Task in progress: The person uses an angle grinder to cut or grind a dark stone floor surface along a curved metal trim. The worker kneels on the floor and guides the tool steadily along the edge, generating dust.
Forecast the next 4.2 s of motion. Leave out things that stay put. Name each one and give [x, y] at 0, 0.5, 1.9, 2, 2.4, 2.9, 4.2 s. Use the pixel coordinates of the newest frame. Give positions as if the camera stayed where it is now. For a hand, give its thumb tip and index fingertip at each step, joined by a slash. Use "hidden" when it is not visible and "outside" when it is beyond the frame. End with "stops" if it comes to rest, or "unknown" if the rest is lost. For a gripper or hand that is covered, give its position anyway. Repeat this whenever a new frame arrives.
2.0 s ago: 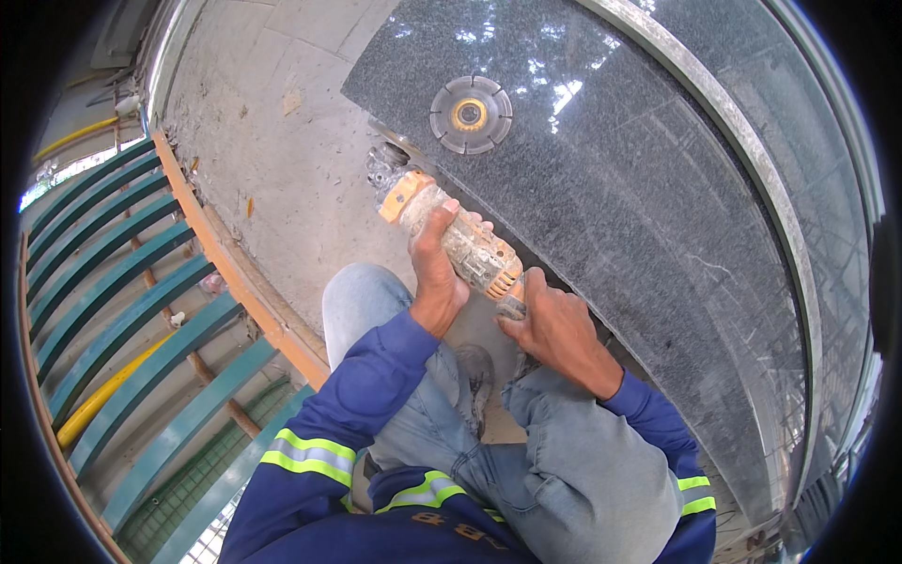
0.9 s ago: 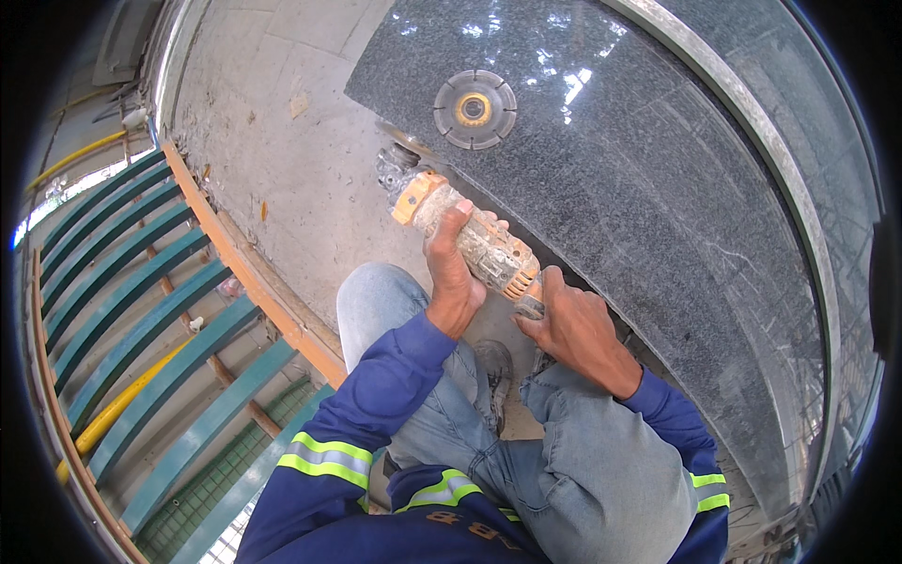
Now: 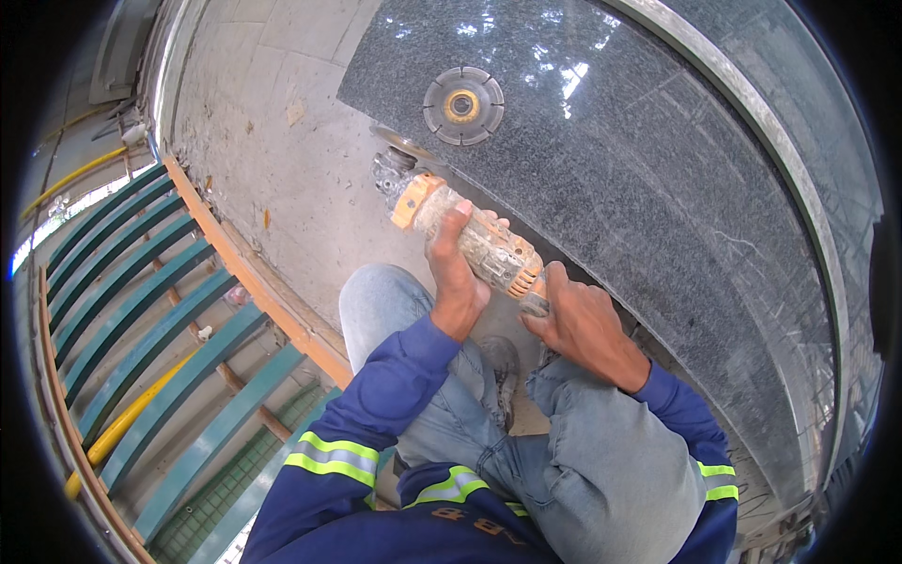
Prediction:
orange angle grinder: [467, 235] [456, 227] [448, 260] [445, 264] [397, 268] [426, 272] [427, 231]
segmented cutting disc with gold center: [462, 106] [462, 106] [698, 138] [697, 130] [637, 82] [677, 135] [677, 135]
left hand: [462, 207]/[471, 206] [446, 201]/[456, 198] [408, 232]/[419, 220] [396, 236]/[415, 226] [359, 252]/[347, 220] [373, 261]/[376, 236] [409, 201]/[415, 192]
right hand: [532, 316]/[556, 291] [517, 311]/[544, 283] [620, 186]/[624, 156] [649, 152]/[656, 128] [614, 92]/[622, 67] [672, 156]/[685, 120] [488, 295]/[504, 264]

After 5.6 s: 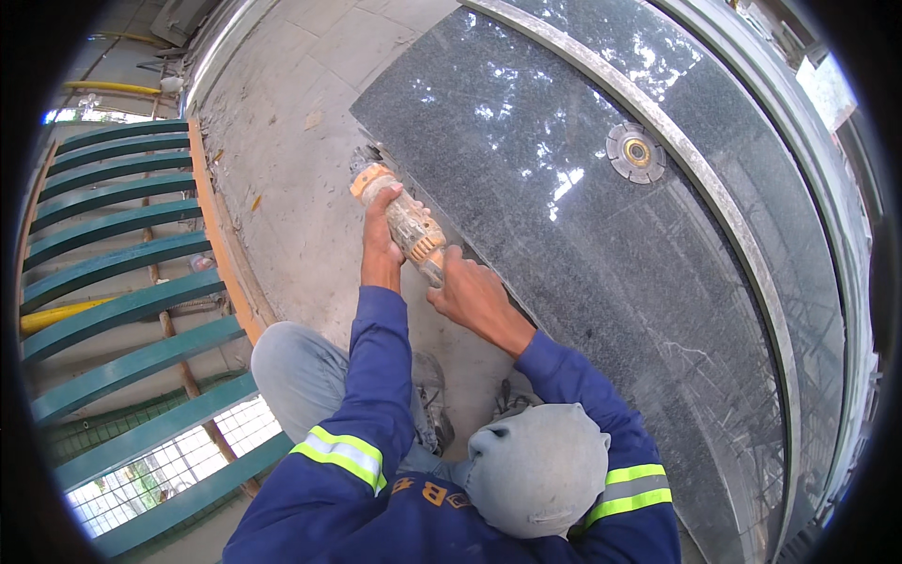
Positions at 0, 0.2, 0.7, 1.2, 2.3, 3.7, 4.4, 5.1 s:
right hand: [438, 292]/[457, 272] [438, 291]/[460, 271] [443, 300]/[466, 277] [443, 297]/[464, 276] [445, 304]/[467, 281] [448, 302]/[471, 278] [449, 307]/[472, 286] [448, 311]/[470, 286]

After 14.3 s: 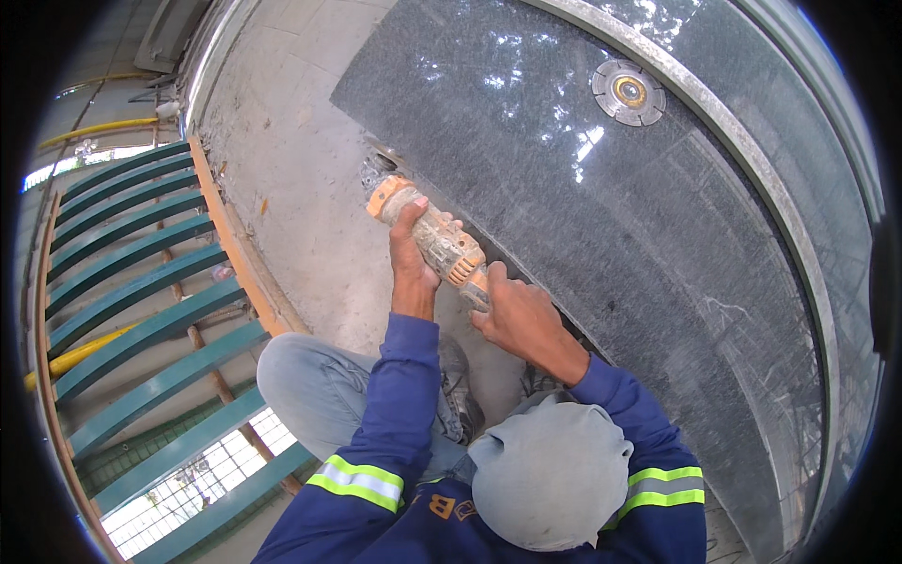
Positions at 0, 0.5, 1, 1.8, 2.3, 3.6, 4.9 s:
right hand: [478, 315]/[499, 288] [481, 322]/[503, 295] [488, 320]/[505, 297] [486, 320]/[504, 298] [482, 319]/[504, 294] [490, 327]/[511, 303] [488, 320]/[508, 293]

